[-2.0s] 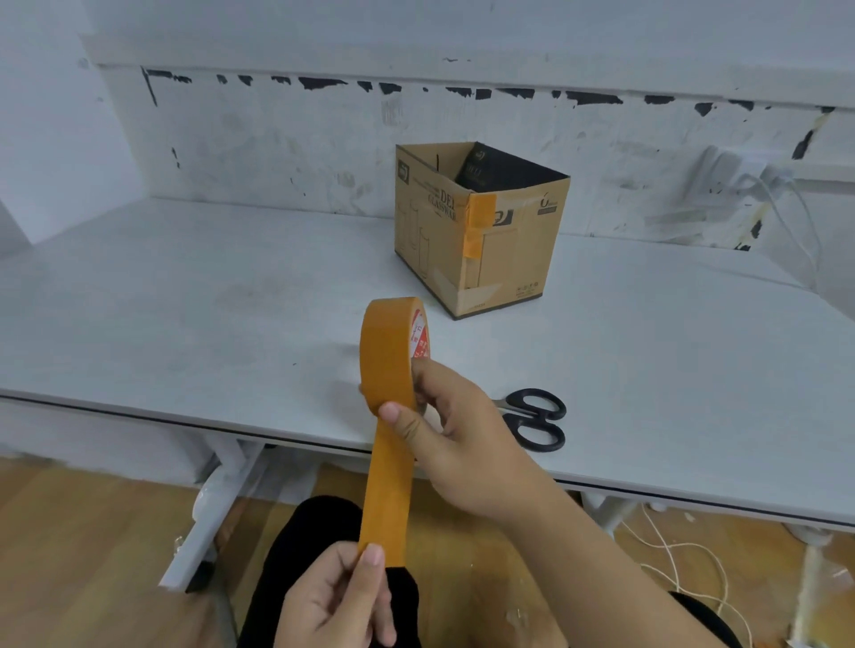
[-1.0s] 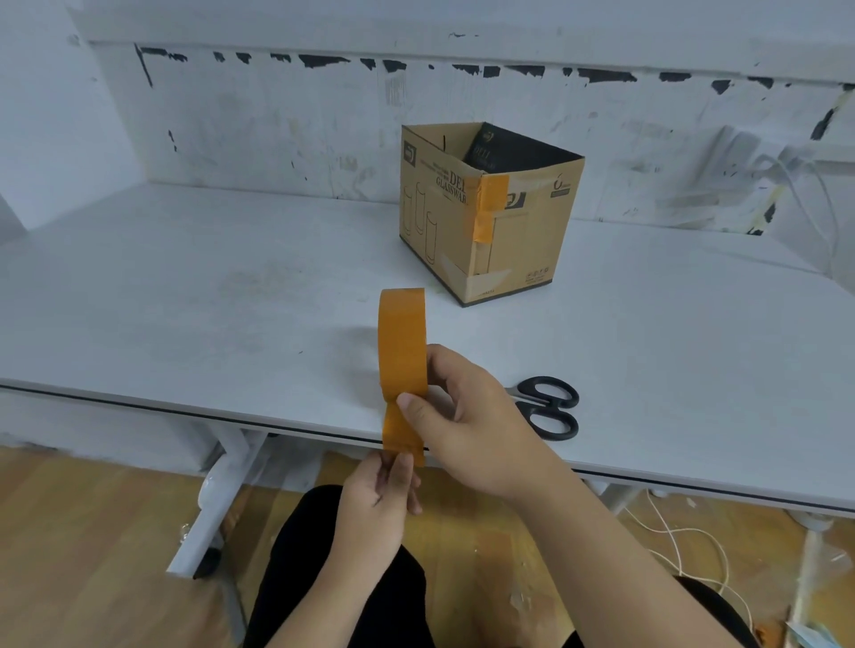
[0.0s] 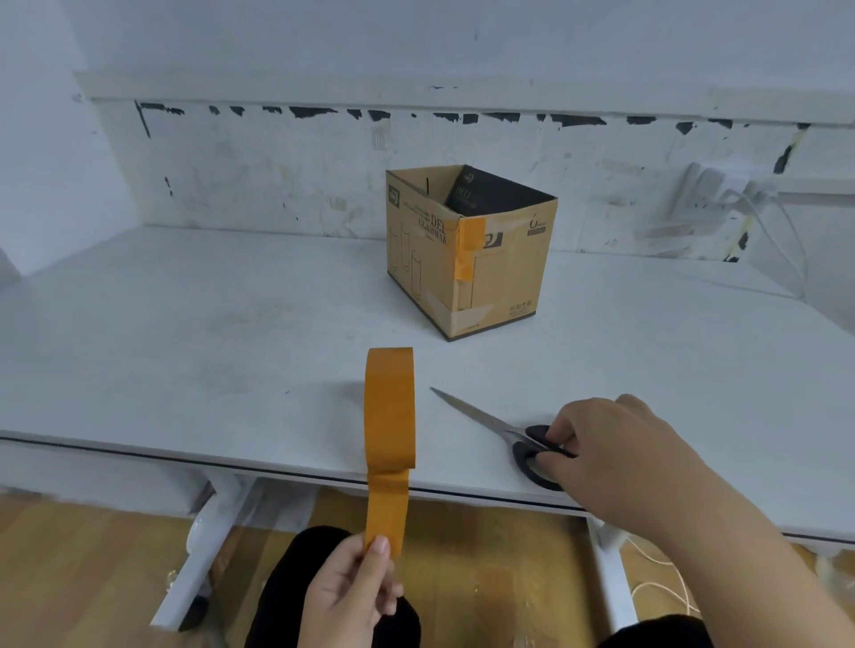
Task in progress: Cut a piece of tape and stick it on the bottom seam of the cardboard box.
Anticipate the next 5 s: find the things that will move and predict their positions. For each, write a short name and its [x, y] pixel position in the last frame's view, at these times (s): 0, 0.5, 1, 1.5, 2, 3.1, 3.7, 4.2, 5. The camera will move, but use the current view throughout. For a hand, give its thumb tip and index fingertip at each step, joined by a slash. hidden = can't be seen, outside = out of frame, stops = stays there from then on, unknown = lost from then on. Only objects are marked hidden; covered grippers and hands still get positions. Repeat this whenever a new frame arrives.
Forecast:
black-handled scissors: [514, 434] [550, 562] [498, 561] [457, 526] [463, 523] [454, 519] [503, 583] [530, 438] [517, 443]
cut piece of orange tape: hidden hidden hidden hidden hidden hidden [380, 583] [289, 489] [444, 278]
left hand: [385, 550]/[395, 553] [396, 550]/[403, 555] [392, 557]/[397, 553] [392, 564]/[395, 555] [395, 560]/[395, 556] [386, 549]/[392, 557] [386, 592]/[393, 590] [249, 495]/[279, 461] [441, 282]/[442, 269]
right hand: [531, 435]/[539, 432] [605, 617]/[556, 524] [513, 582]/[532, 562] [472, 528]/[491, 513] [478, 515]/[495, 513] [471, 519]/[494, 533] [520, 576]/[533, 555] [561, 453]/[570, 445] [437, 284]/[450, 299]

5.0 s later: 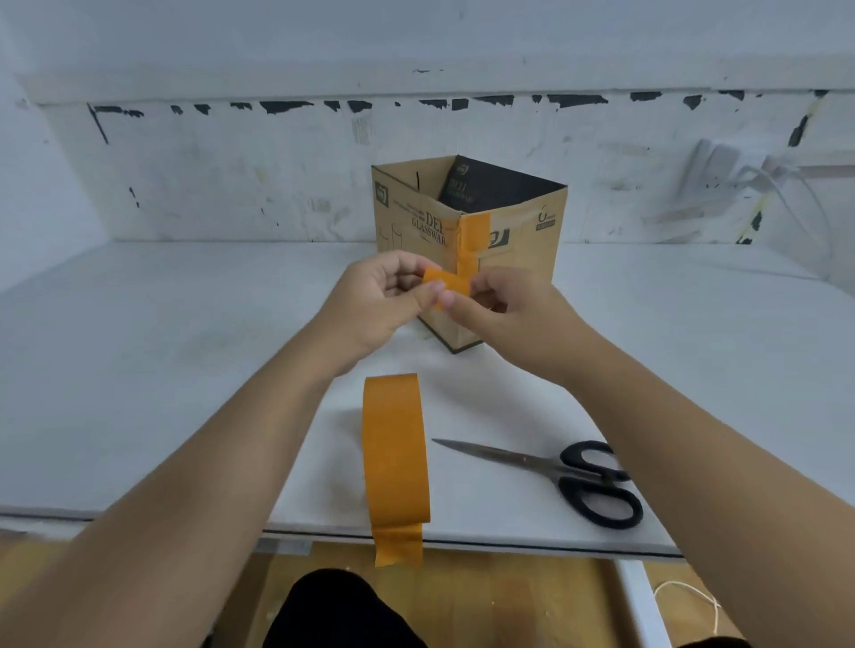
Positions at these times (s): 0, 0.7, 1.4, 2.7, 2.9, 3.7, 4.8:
cut piece of orange tape: [448, 285] [458, 328] [453, 323] [462, 316] [461, 314] [469, 311] [441, 316]
left hand: [443, 289]/[444, 274] [447, 323]/[452, 319] [438, 314]/[442, 314] [455, 305]/[446, 305] [455, 307]/[444, 309] [474, 317]/[450, 329] [446, 296]/[422, 333]
right hand: [440, 293]/[455, 307] [464, 327]/[469, 343] [463, 318]/[470, 335] [470, 303]/[481, 330] [469, 304]/[482, 327] [477, 313]/[535, 261] [493, 308]/[522, 271]

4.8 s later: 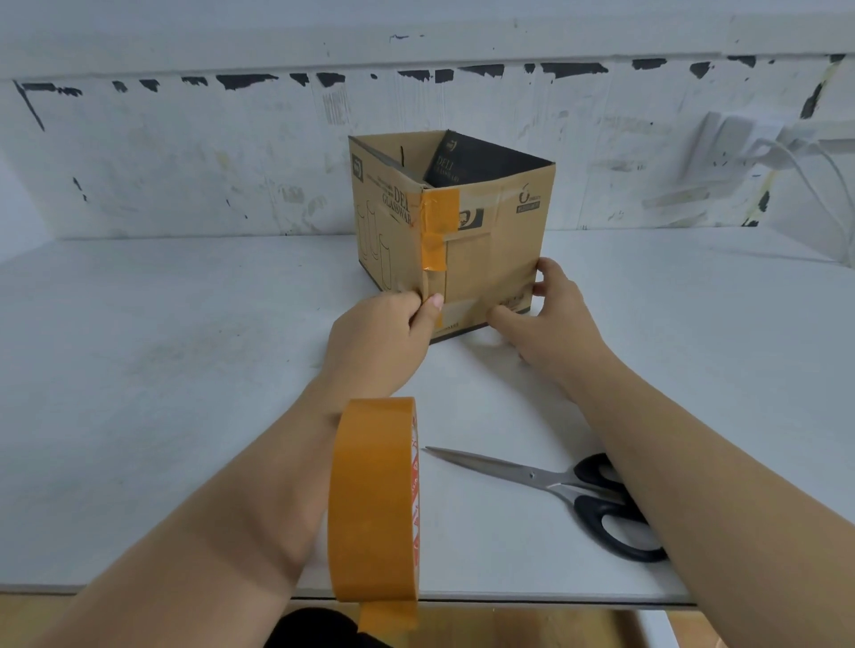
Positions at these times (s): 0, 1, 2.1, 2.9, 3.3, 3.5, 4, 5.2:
cut piece of orange tape: [430, 315] [453, 323] [453, 324] [454, 326] [452, 327] [452, 330] stops
left hand: [436, 293]/[410, 337] [432, 301]/[436, 338] [450, 347]/[433, 333] [437, 308]/[439, 331] [433, 313]/[439, 333] [439, 319]/[442, 332] [438, 319]/[453, 327] [455, 275]/[428, 297]
right hand: [489, 305]/[521, 261] [453, 314]/[528, 255] [446, 344]/[541, 256] [462, 307]/[535, 258] [459, 320]/[534, 257] [461, 325]/[535, 256] [454, 338]/[538, 253] [453, 286]/[527, 257]

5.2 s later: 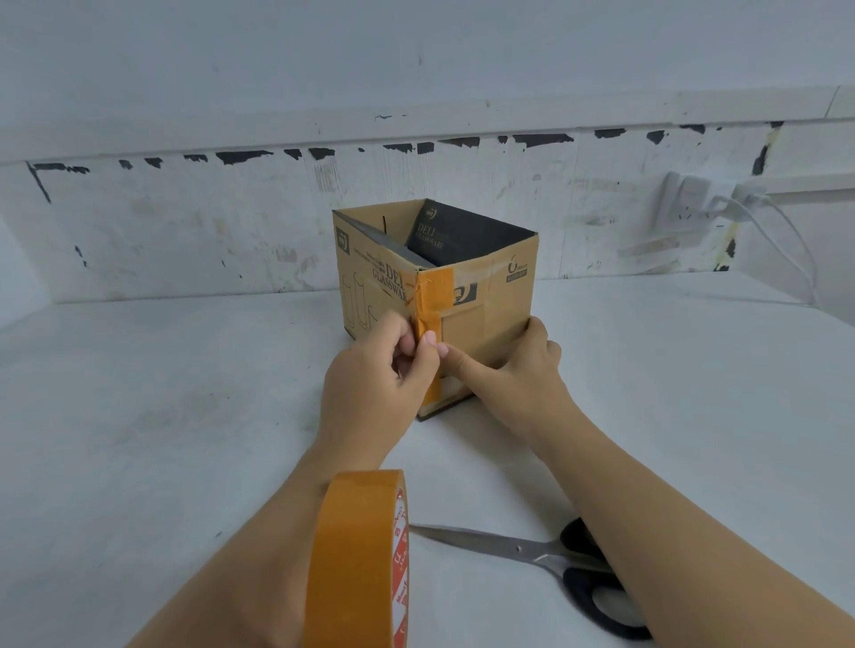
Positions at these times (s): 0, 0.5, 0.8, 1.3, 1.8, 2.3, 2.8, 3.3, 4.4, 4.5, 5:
open brown cardboard box: [436, 305] [436, 305] [432, 305] [432, 308] [414, 313] [383, 328] [385, 328] [400, 331] [443, 327] [437, 328] [434, 328]
cut piece of orange tape: [433, 390] [426, 393] [421, 393] [440, 390] [447, 393] [476, 398] [488, 391] [509, 388] hidden hidden hidden
left hand: [438, 337]/[413, 358] [436, 319]/[397, 363] [425, 328]/[400, 367] [341, 296]/[339, 241] [376, 294]/[376, 250] [407, 310]/[387, 273] [423, 302]/[404, 275] [291, 274]/[302, 258] [339, 296]/[362, 270] [335, 295]/[361, 275] [336, 301]/[348, 272]
right hand: [436, 346]/[508, 312] [443, 354]/[514, 314] [444, 355]/[499, 319] [520, 277]/[550, 227] [468, 302]/[459, 260] [462, 319]/[476, 261] [475, 318]/[474, 261] [495, 297]/[502, 272] [471, 294]/[472, 273] [482, 292]/[474, 275] [490, 283]/[479, 275]

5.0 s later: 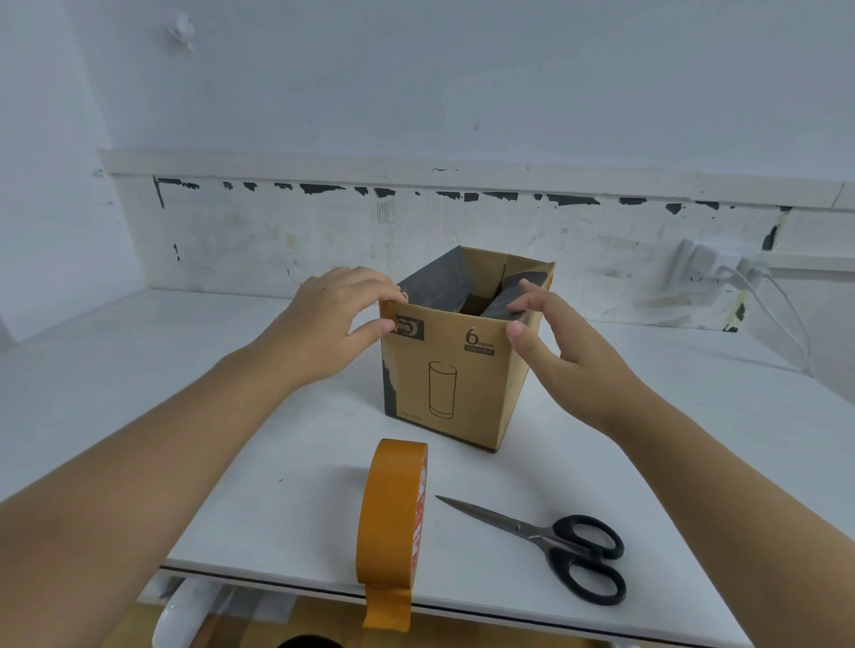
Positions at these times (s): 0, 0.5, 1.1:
right hand: [507, 321]/[501, 314] [505, 315]/[498, 308] [529, 309]/[513, 309]

